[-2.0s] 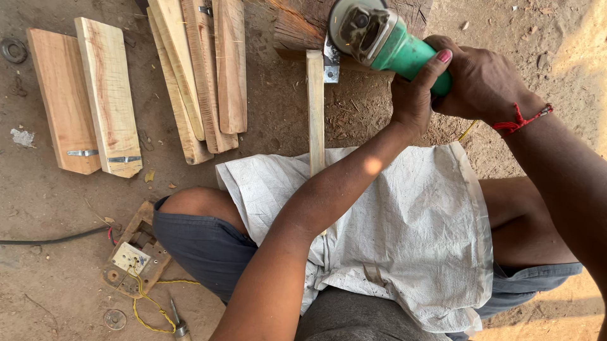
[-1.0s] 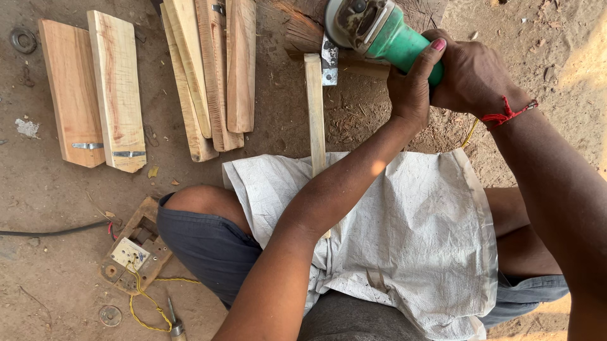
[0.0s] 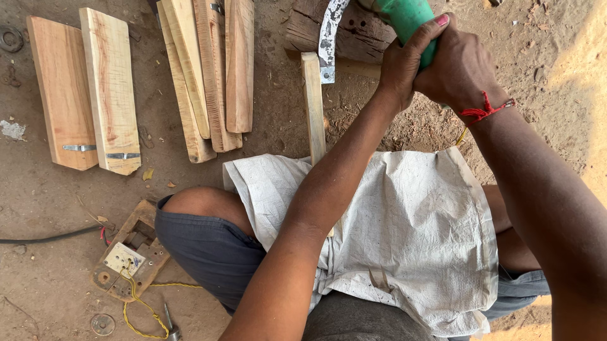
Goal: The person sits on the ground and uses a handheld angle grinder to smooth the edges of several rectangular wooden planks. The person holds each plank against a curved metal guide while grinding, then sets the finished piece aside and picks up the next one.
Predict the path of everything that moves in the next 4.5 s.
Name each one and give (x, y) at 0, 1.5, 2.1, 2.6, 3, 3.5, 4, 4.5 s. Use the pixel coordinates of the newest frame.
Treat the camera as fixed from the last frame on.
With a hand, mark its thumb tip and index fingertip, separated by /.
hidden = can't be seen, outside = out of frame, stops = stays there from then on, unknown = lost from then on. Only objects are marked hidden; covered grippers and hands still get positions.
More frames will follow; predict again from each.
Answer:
green angle grinder: (410, 15) (407, 6) (409, 10) (391, 17) (365, 26) (372, 23) (365, 20) (370, 30)
left hand: (445, 24)/(443, 26) outside/(439, 10) (437, 9)/(441, 12) (432, 18)/(434, 14) (414, 25)/(412, 24) (416, 27)/(419, 21) (406, 8)/(410, 11) (417, 15)/(417, 20)
right hand: (416, 69)/(444, 34) (403, 56)/(436, 17) (413, 62)/(443, 20) (416, 65)/(436, 24) (410, 73)/(419, 29) (410, 72)/(423, 29) (409, 69)/(419, 31) (412, 71)/(424, 37)

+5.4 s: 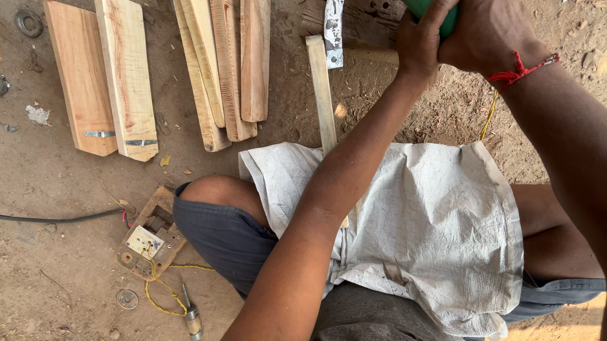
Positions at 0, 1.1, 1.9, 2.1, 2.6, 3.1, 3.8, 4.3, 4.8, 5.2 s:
green angle grinder: (422, 8) (582, 15) (489, 22) (479, 24) (456, 24) (436, 34) (460, 25) (467, 25) (471, 19) (479, 27)
pale wooden plank with curved blade: (327, 127) (321, 148) (355, 203) (356, 204) (354, 209) (356, 212) (389, 234) (393, 238) (392, 240) (392, 235)
left hand: outside (322, 66)/(295, 61) (356, 160)/(350, 161) (356, 155)/(351, 156) (349, 153)/(349, 147) (345, 161)/(347, 151) (379, 181)/(358, 150) (382, 180)/(368, 153) (380, 182)/(361, 151) (378, 177)/(368, 151)
right hand: (429, 49)/outside (510, 66)/(547, 25) (464, 77)/(493, 38) (454, 81)/(486, 35) (440, 75)/(468, 23) (431, 86)/(451, 28) (451, 80)/(477, 26) (454, 79)/(483, 25) (451, 80)/(482, 30) (454, 84)/(487, 35)

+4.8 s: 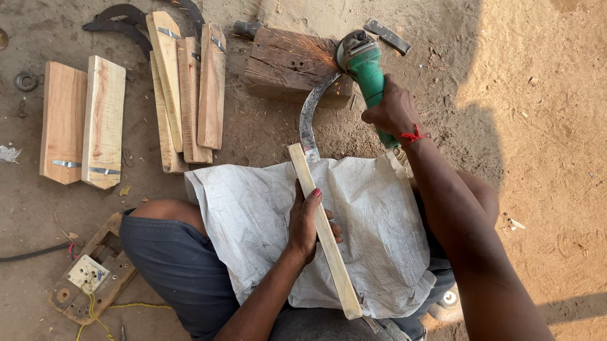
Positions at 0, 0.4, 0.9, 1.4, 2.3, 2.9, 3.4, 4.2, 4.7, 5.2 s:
green angle grinder: (369, 79) (375, 83) (375, 79) (372, 82) (373, 90) (364, 99) (360, 103) (346, 110) (349, 103) (347, 102)
pale wooden plank with curved blade: (324, 230) (324, 227) (320, 226) (322, 223) (320, 220) (309, 216) (302, 212) (283, 204) (280, 202) (280, 200)
left hand: (317, 192)/(304, 176) (316, 189)/(310, 176) (312, 188)/(300, 172) (317, 186)/(305, 171) (316, 182)/(308, 167) (303, 177)/(307, 178) (295, 173)/(302, 178) (281, 171)/(288, 178) stops
right hand: (366, 120)/(379, 86) (367, 121)/(383, 89) (370, 119)/(383, 89) (369, 125)/(381, 91) (369, 128)/(384, 96) (364, 135)/(375, 102) (361, 137)/(372, 103) (353, 141)/(361, 108) stops

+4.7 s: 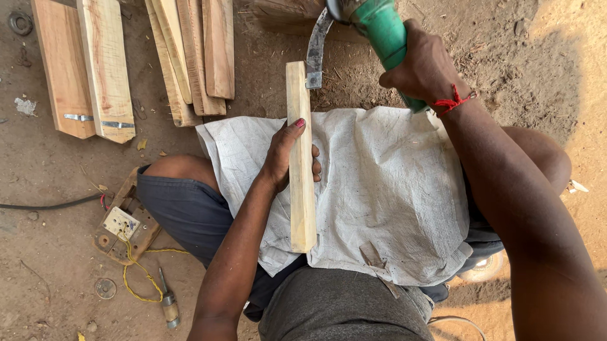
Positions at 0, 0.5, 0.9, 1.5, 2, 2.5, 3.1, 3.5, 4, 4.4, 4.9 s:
green angle grinder: (386, 36) (383, 35) (372, 49) (369, 52) (362, 64) (362, 65) (358, 61) (354, 61) (364, 47) (416, 24) (421, 18)
pale wooden plank with curved blade: (301, 157) (300, 156) (297, 156) (284, 154) (283, 152) (283, 152) (295, 164) (299, 169) (308, 171) (314, 170) (317, 170)
left hand: (299, 121)/(308, 130) (300, 121)/(309, 130) (299, 127)/(305, 129) (288, 130)/(294, 131) (288, 128)/(293, 128) (287, 126)/(293, 128) (302, 139)/(300, 129) (310, 156)/(294, 123) (323, 165)/(287, 122) (332, 169)/(287, 123) (334, 172)/(287, 125)
right hand: (389, 81)/(403, 40) (387, 84)/(400, 41) (384, 92)/(388, 47) (381, 100)/(385, 63) (377, 103)/(379, 63) (378, 105)/(379, 64) (376, 103)/(378, 58) (377, 101)/(375, 55) (380, 93)/(383, 43) (399, 62)/(421, 11) (407, 56)/(429, 13)

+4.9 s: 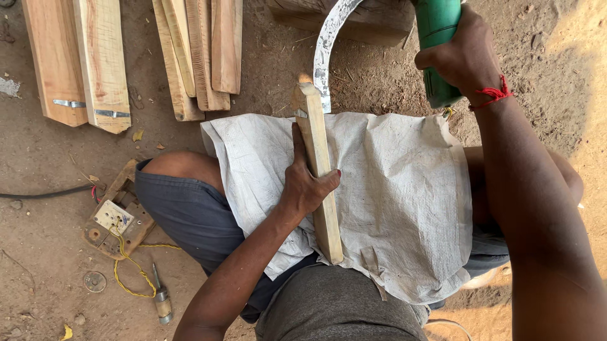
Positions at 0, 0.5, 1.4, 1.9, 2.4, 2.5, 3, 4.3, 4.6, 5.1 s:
green angle grinder: (437, 23) (414, 25) (384, 19) (400, 8) outside (411, 8) (413, 12) (414, 7) (407, 9) (406, 20)
pale wooden plank with curved blade: (321, 172) (322, 173) (321, 171) (322, 171) (323, 170) (325, 171) (338, 178) (341, 180) (336, 179) (336, 176)
left hand: (338, 175)/(292, 124) (339, 173)/(296, 126) (336, 168)/(299, 122) (334, 164)/(302, 118) (337, 161)/(304, 118) (340, 160)/(304, 115) (348, 161)/(312, 121) (351, 163)/(313, 122) (347, 161)/(313, 119) (346, 160)/(318, 116)
right hand: (419, 60)/(445, 18) (407, 67)/(430, 23) (401, 65)/(416, 21) (404, 61)/(425, 18) (412, 52)/(435, 8) (412, 59)/(431, 18) (412, 56)/(435, 13) (409, 62)/(433, 21) (406, 59)/(428, 17) (405, 66)/(425, 24)

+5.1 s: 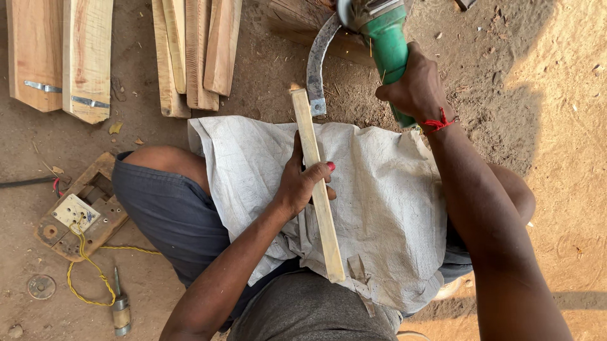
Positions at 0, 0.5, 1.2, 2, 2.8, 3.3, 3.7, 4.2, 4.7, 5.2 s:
green angle grinder: (388, 47) (363, 60) (357, 61) (354, 67) (348, 69) (353, 60) (346, 67) (441, 26) (356, 61) (347, 61)
pale wooden plank with curved blade: (318, 185) (270, 152) (263, 150) (278, 170) (285, 187) (285, 191) (285, 192) (215, 116) (138, 16) outside
left hand: (329, 169)/(303, 126) (285, 141)/(286, 120) (276, 134)/(277, 127) (284, 144)/(286, 144) (287, 158)/(291, 155) (289, 164)/(291, 158) (290, 167)/(293, 161) (189, 104)/(247, 80) (25, 5)/outside outside
right hand: (385, 88)/(404, 53) (373, 105)/(378, 62) (363, 110)/(366, 63) (361, 106)/(367, 69) (360, 105)/(370, 67) (359, 102)/(371, 71) (357, 111)/(365, 80) (414, 64)/(433, 40) (352, 101)/(352, 66) (348, 107)/(349, 73)

